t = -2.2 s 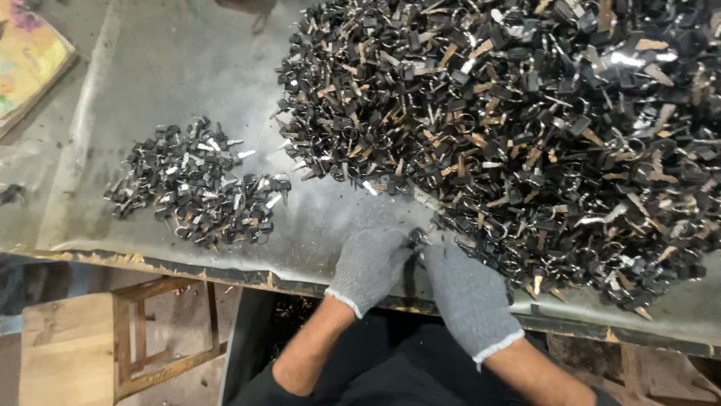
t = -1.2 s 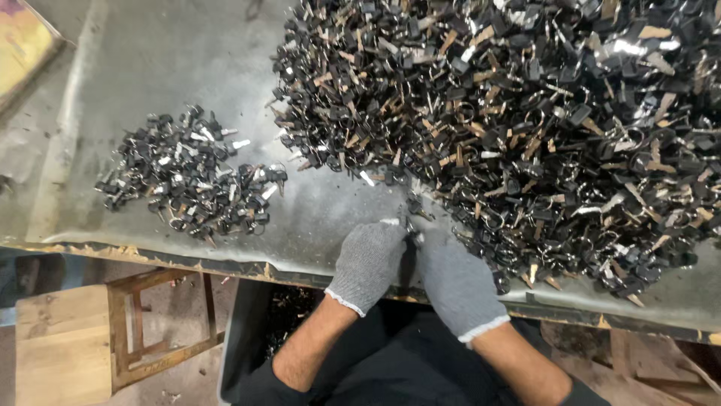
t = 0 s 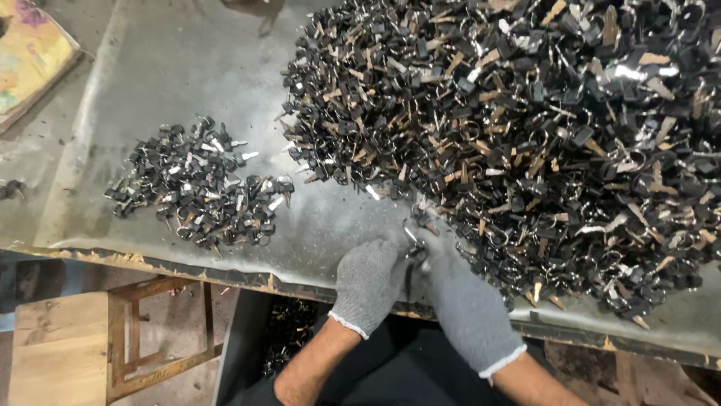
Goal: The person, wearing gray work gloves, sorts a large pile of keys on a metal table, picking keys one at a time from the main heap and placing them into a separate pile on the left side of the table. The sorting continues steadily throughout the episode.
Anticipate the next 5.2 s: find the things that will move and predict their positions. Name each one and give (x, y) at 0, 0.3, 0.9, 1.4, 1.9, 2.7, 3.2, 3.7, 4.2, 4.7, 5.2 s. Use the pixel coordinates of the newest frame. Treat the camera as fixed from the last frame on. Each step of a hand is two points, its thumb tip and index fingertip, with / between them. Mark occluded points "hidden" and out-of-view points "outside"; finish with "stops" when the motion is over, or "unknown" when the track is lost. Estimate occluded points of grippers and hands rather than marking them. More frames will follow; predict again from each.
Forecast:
black-headed keys on a ring: (422, 218) (422, 218) (421, 235) (420, 249) (420, 248) (421, 253) (417, 251) (421, 250) (421, 250) (418, 248) (412, 250)
left hand: (405, 265)/(396, 261) (404, 267)/(398, 267) (432, 218)/(411, 214) (411, 261)/(410, 251) (403, 261)/(405, 251) (404, 262)/(398, 261) (405, 270)/(395, 272) (404, 272)/(396, 269) (404, 270)/(400, 273) (402, 274)/(400, 273) (385, 257)/(383, 250)
right hand: (426, 284)/(428, 239) (417, 279)/(418, 252) (428, 275)/(432, 241) (433, 267)/(442, 259) (430, 272)/(440, 263) (434, 284)/(439, 270) (432, 269)/(447, 256) (439, 290)/(445, 264) (429, 270)/(452, 237) (424, 274)/(442, 240) (427, 284)/(433, 266)

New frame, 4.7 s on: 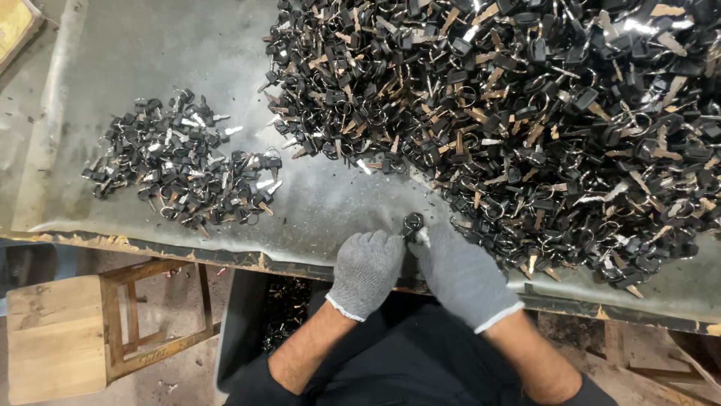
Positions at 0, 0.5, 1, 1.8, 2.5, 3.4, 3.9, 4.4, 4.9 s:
small metal lock cylinder: (421, 237) (422, 242) (427, 241) (423, 232) (419, 224) (426, 219) hidden hidden hidden
black-headed keys on a ring: (412, 223) (406, 225) (424, 216) (422, 212) (413, 219) (416, 210) (417, 213) (415, 228) (414, 226)
left hand: (397, 250)/(394, 249) (379, 233)/(376, 226) (411, 221)/(412, 205) (398, 227)/(406, 217) (399, 233)/(404, 227) (398, 235)/(393, 226) (397, 240)/(396, 240) stops
right hand: (419, 250)/(437, 214) (421, 259)/(427, 241) (425, 256)/(434, 216) (439, 233)/(441, 219) (425, 238)/(438, 218) (426, 230)/(441, 202) (426, 247)/(439, 208) (430, 254)/(436, 239) (427, 254)/(435, 216)

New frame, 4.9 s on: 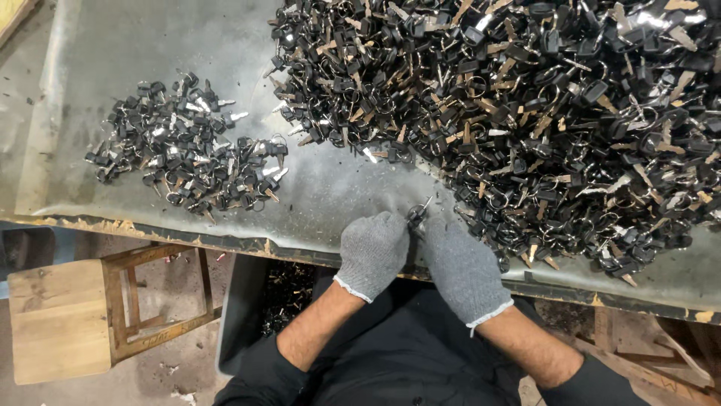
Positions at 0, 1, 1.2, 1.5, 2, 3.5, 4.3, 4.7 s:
small metal lock cylinder: hidden (466, 279) (453, 285) (457, 276) (461, 262) (420, 214) (428, 216) (427, 212)
black-headed keys on a ring: (380, 153) (380, 153) (380, 153) (380, 153) (402, 160) (421, 194) stops
left hand: (404, 231)/(398, 233) (375, 201)/(361, 208) (367, 210)/(357, 214) (372, 209)/(362, 210) (398, 175)/(390, 166) (406, 219)/(412, 192) (403, 222)/(406, 207) (404, 221)/(413, 195)
right hand: (429, 242)/(437, 205) (469, 299)/(471, 275) (465, 298)/(462, 273) (466, 290)/(461, 265) (455, 270)/(463, 249) (431, 228)/(436, 198) (430, 225)/(442, 218) (428, 232)/(438, 225)

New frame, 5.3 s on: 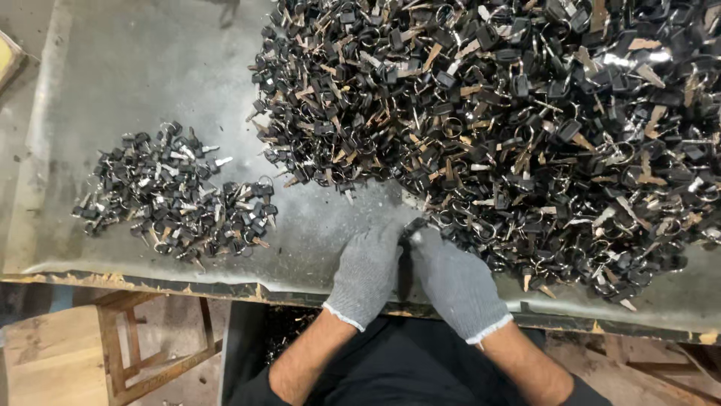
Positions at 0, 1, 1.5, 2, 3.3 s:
small metal lock cylinder: (416, 238) (417, 259) (425, 268) (409, 286) (415, 249)
black-headed keys on a ring: (410, 229) (407, 250) (414, 252) (403, 249) (410, 243)
left hand: (395, 251)/(394, 225) (399, 264)/(391, 263) (389, 259)/(388, 232) (415, 258)/(413, 246) (397, 260)/(400, 245)
right hand: (419, 258)/(431, 250) (409, 276)/(416, 263) (421, 285)/(435, 247) (415, 299)/(420, 275) (422, 265)/(434, 258)

